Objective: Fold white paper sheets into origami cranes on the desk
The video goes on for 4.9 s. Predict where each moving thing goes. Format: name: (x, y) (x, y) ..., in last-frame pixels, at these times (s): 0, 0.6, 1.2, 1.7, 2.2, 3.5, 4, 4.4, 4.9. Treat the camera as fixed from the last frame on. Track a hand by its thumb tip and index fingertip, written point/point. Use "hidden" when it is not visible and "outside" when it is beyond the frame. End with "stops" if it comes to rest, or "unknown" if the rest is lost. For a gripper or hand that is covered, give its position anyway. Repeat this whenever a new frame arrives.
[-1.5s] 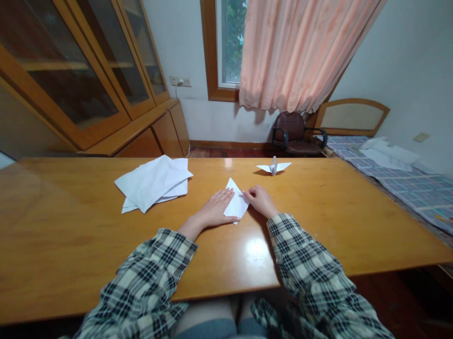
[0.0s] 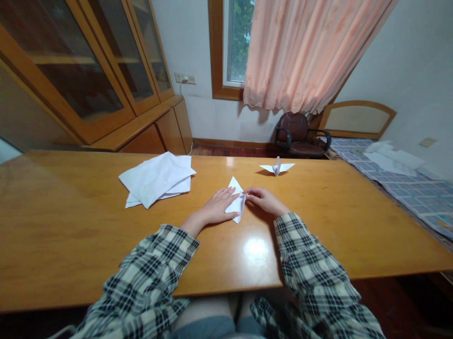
left hand: (238, 215)/(240, 195) (238, 218)/(238, 191) (236, 222)/(239, 193) (237, 221)/(237, 199) (240, 215)/(237, 203) (239, 216)/(237, 197) unknown

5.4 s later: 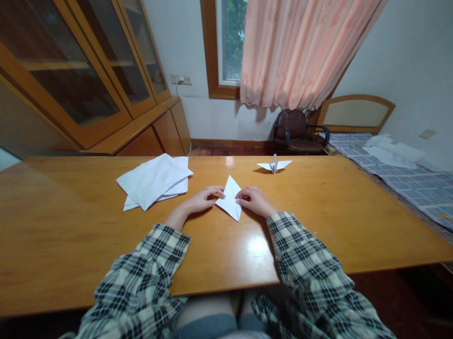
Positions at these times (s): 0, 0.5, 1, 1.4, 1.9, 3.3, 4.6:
left hand: (216, 202)/(225, 199) (220, 201)/(224, 200) (222, 198)/(227, 197) (221, 202)/(226, 204) (221, 202)/(225, 203) (232, 201)/(227, 198) (232, 204)/(226, 198)
right hand: (238, 201)/(236, 200) (237, 200)/(234, 198) (237, 201)/(234, 198) (235, 203)/(234, 199) (233, 213)/(234, 198) (238, 208)/(235, 199) (238, 201)/(233, 198)

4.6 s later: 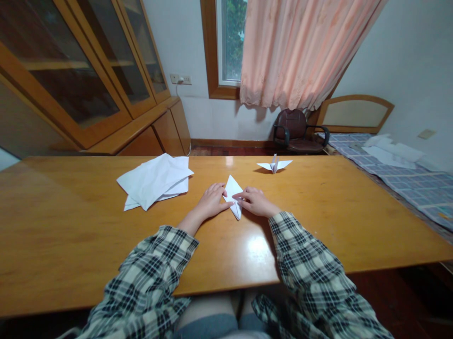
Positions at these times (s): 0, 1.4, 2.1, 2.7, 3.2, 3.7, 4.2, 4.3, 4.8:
left hand: (233, 204)/(226, 198) (232, 202)/(231, 195) (230, 200)/(229, 198) (220, 200)/(225, 202) (224, 202)/(228, 202) (228, 210)/(229, 205) (228, 207)/(227, 204) (228, 206)/(226, 204) (226, 200)/(226, 200)
right hand: (239, 201)/(234, 198) (237, 206)/(236, 195) (242, 195)/(240, 195) (247, 193)/(245, 194) (243, 196)/(244, 198) stops

